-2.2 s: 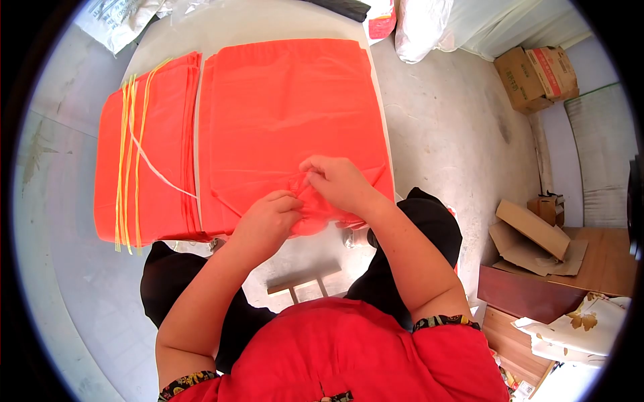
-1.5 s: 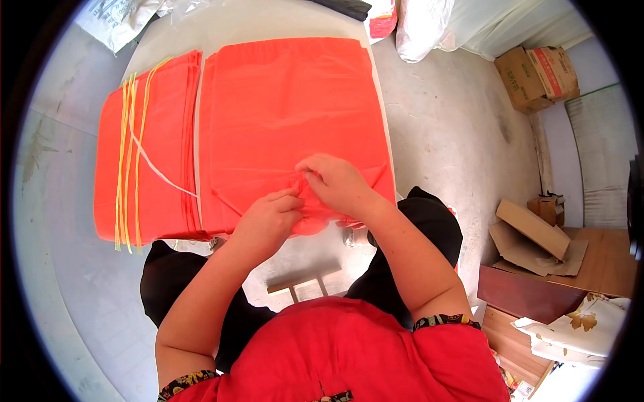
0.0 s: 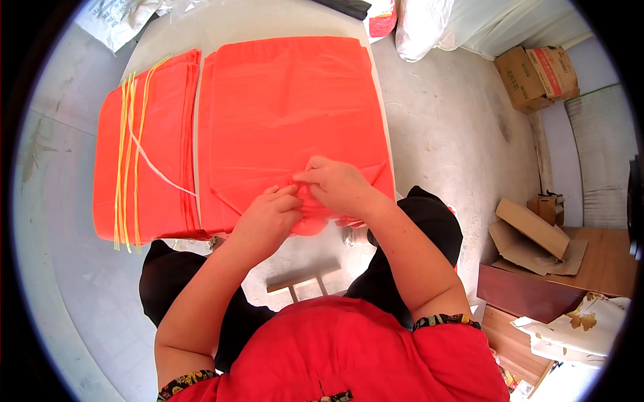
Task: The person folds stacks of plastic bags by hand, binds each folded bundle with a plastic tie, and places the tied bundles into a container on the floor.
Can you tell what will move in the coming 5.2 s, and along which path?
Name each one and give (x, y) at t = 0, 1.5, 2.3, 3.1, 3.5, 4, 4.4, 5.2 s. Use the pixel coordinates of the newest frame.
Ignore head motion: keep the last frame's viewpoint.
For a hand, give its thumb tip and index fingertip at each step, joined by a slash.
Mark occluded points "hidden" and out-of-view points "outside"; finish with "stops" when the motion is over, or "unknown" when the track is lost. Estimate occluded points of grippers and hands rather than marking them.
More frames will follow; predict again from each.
left hand: (288, 225)/(298, 216) (288, 221)/(299, 215) (294, 198)/(292, 193) (292, 196)/(294, 190) (291, 195)/(294, 184) (292, 198)/(297, 185) (289, 195)/(293, 184) (291, 216)/(292, 181)
right hand: (315, 183)/(300, 180) (316, 189)/(298, 186) (306, 194)/(298, 185) (303, 183)/(300, 183) (306, 180)/(307, 177) (372, 304)/(372, 290) (372, 249)/(369, 247) (321, 205)/(307, 187)

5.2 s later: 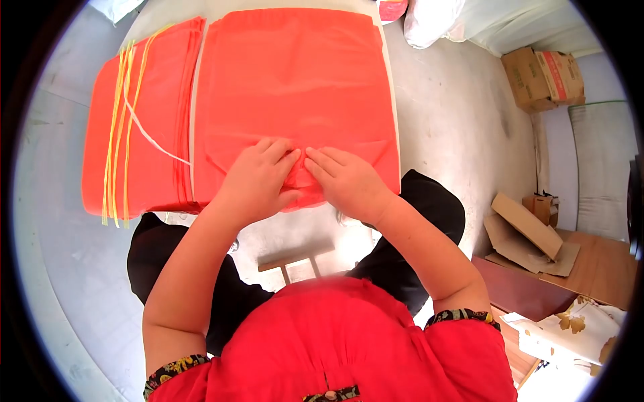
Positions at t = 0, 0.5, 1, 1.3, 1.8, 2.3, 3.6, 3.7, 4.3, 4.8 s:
bundle of red plastic bags: (299, 119) (295, 116) (291, 112) (288, 100) (288, 102) (286, 105) (293, 96) (293, 95) (305, 143) (306, 132)
left hand: (291, 189)/(295, 152) (279, 179)/(294, 149) (238, 157)/(241, 126) (227, 131)/(226, 110) (231, 125)/(224, 119) (224, 148)/(229, 119) (222, 135)/(230, 115) (221, 131)/(227, 114) (229, 152)/(225, 155) (227, 134)/(221, 137)
right hand: (325, 179)/(311, 158) (325, 173)/(308, 153) (327, 140)/(321, 143) (310, 103)/(310, 107) (336, 144)/(327, 115) (345, 140)/(333, 109) (372, 129)/(349, 107) (375, 125)/(354, 105) (393, 144)/(392, 139) (382, 117)/(382, 108)

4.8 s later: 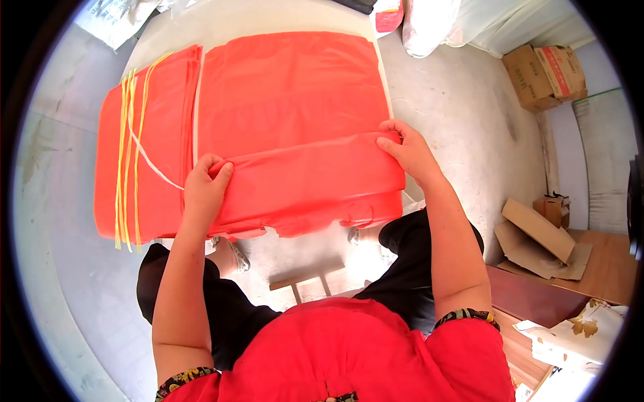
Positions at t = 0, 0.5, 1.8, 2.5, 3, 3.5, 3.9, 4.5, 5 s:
bundle of red plastic bags: (305, 161) (302, 162) (307, 149) (305, 149) (333, 140) (301, 152) (299, 152) (310, 158) (307, 156)
left hand: (228, 165)/(224, 168) (231, 167)/(218, 148) (228, 149)/(221, 129) (261, 171)/(271, 142) (280, 181)/(283, 169) (275, 189)/(259, 145) (287, 191)/(275, 145) (287, 185)/(276, 144) (303, 196)/(292, 147)
right hand: (380, 140)/(380, 129) (370, 146)/(375, 124) (382, 123)/(382, 107) (356, 158)/(329, 136) (386, 96)/(406, 61) (328, 147)/(333, 114) (317, 141)/(328, 104) (314, 126)/(319, 103) (299, 124)/(298, 107)

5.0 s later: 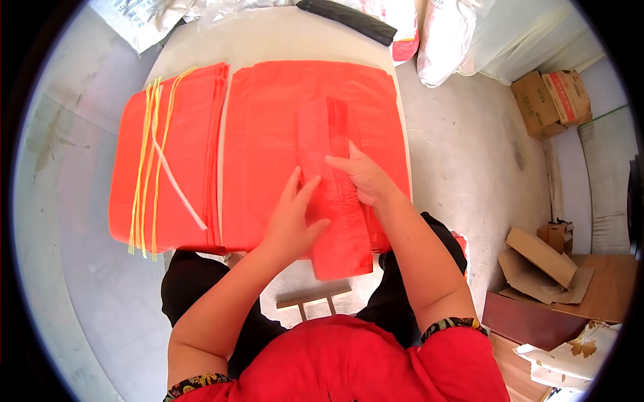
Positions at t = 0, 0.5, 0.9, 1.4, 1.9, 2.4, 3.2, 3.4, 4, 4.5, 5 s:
bundle of red plastic bags: (330, 186) (334, 189) (334, 189) (330, 190) (327, 188) (328, 190) (312, 202) (308, 210) (328, 200) stops
yellow plastic tie: (162, 147) (162, 147) (162, 147) (162, 147) (162, 147) (160, 162) (270, 155) (277, 161) (289, 165) (292, 165) (282, 186)
pale pinkish-white plastic tie: (163, 161) (163, 161) (163, 161) (163, 161) (163, 161) (145, 163) stops
left hand: (323, 222)/(316, 176) (318, 223)/(324, 194) (311, 237)/(321, 210) (308, 237)/(316, 211) (194, 204)/(184, 193) (154, 216)/(144, 214) (296, 211)/(306, 215) (295, 207)/(308, 208) (305, 226)/(292, 186) (274, 184)/(280, 153) (267, 188)/(258, 194)
right hand: (326, 156)/(323, 138) (354, 184)/(360, 146) (351, 183)/(371, 143) (339, 188)/(368, 134) (338, 188)/(364, 135) (338, 187)/(364, 136) (338, 178)/(321, 177) (328, 192)/(313, 190) (358, 196)/(367, 201) (382, 208)/(391, 211) (366, 202)/(367, 215)

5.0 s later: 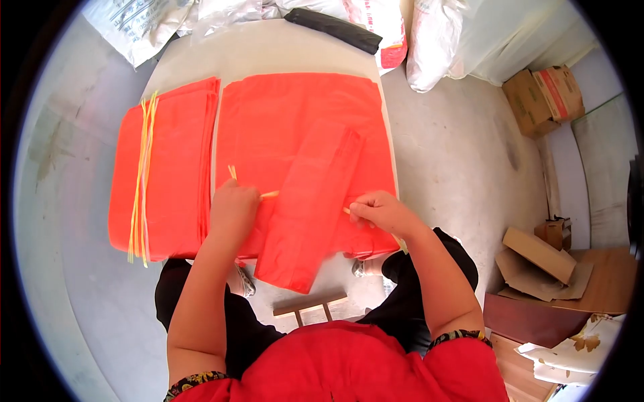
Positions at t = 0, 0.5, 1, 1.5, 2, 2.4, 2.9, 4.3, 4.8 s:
bundle of red plastic bags: (310, 205) (312, 203) (323, 194) stops
yellow plastic tie: (272, 195) (278, 204) (283, 199) (295, 182) (300, 180) (310, 186) (310, 192) (305, 192) (313, 184)
left hand: (257, 198)/(248, 203) (276, 210)/(276, 218) (263, 195)/(255, 195) (296, 200)/(297, 190) (299, 193)/(295, 189) (310, 198)/(305, 195) (304, 194)/(303, 190) (289, 191)/(281, 192) (305, 184)/(313, 177)
right hand: (352, 208)/(353, 220) (345, 181)/(339, 192) (383, 168)/(375, 171) (300, 205)/(297, 196) (307, 195)/(305, 189) (324, 197)/(319, 187) (316, 195)/(318, 190) (316, 187)/(320, 194) (314, 190)/(320, 192)

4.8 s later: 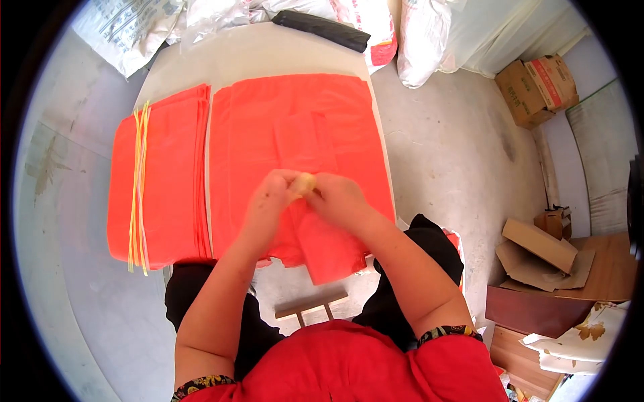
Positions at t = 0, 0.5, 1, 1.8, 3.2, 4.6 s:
bundle of red plastic bags: (316, 196) (317, 197) (317, 197) (316, 197) (317, 197) (447, 271)
yellow plastic tie: (304, 185) (311, 182) (308, 178) (310, 192) (307, 192) (446, 270)
left hand: (296, 185)/(303, 178) (303, 191)/(302, 190) (306, 190)/(303, 190) (303, 192)/(304, 195) (295, 216)/(292, 203) (307, 226)/(305, 197)
right hand: (306, 191)/(313, 193) (308, 192)/(311, 190) (315, 192)/(307, 183) (311, 191)/(307, 185) (332, 193)/(338, 160) (451, 302)/(454, 289)

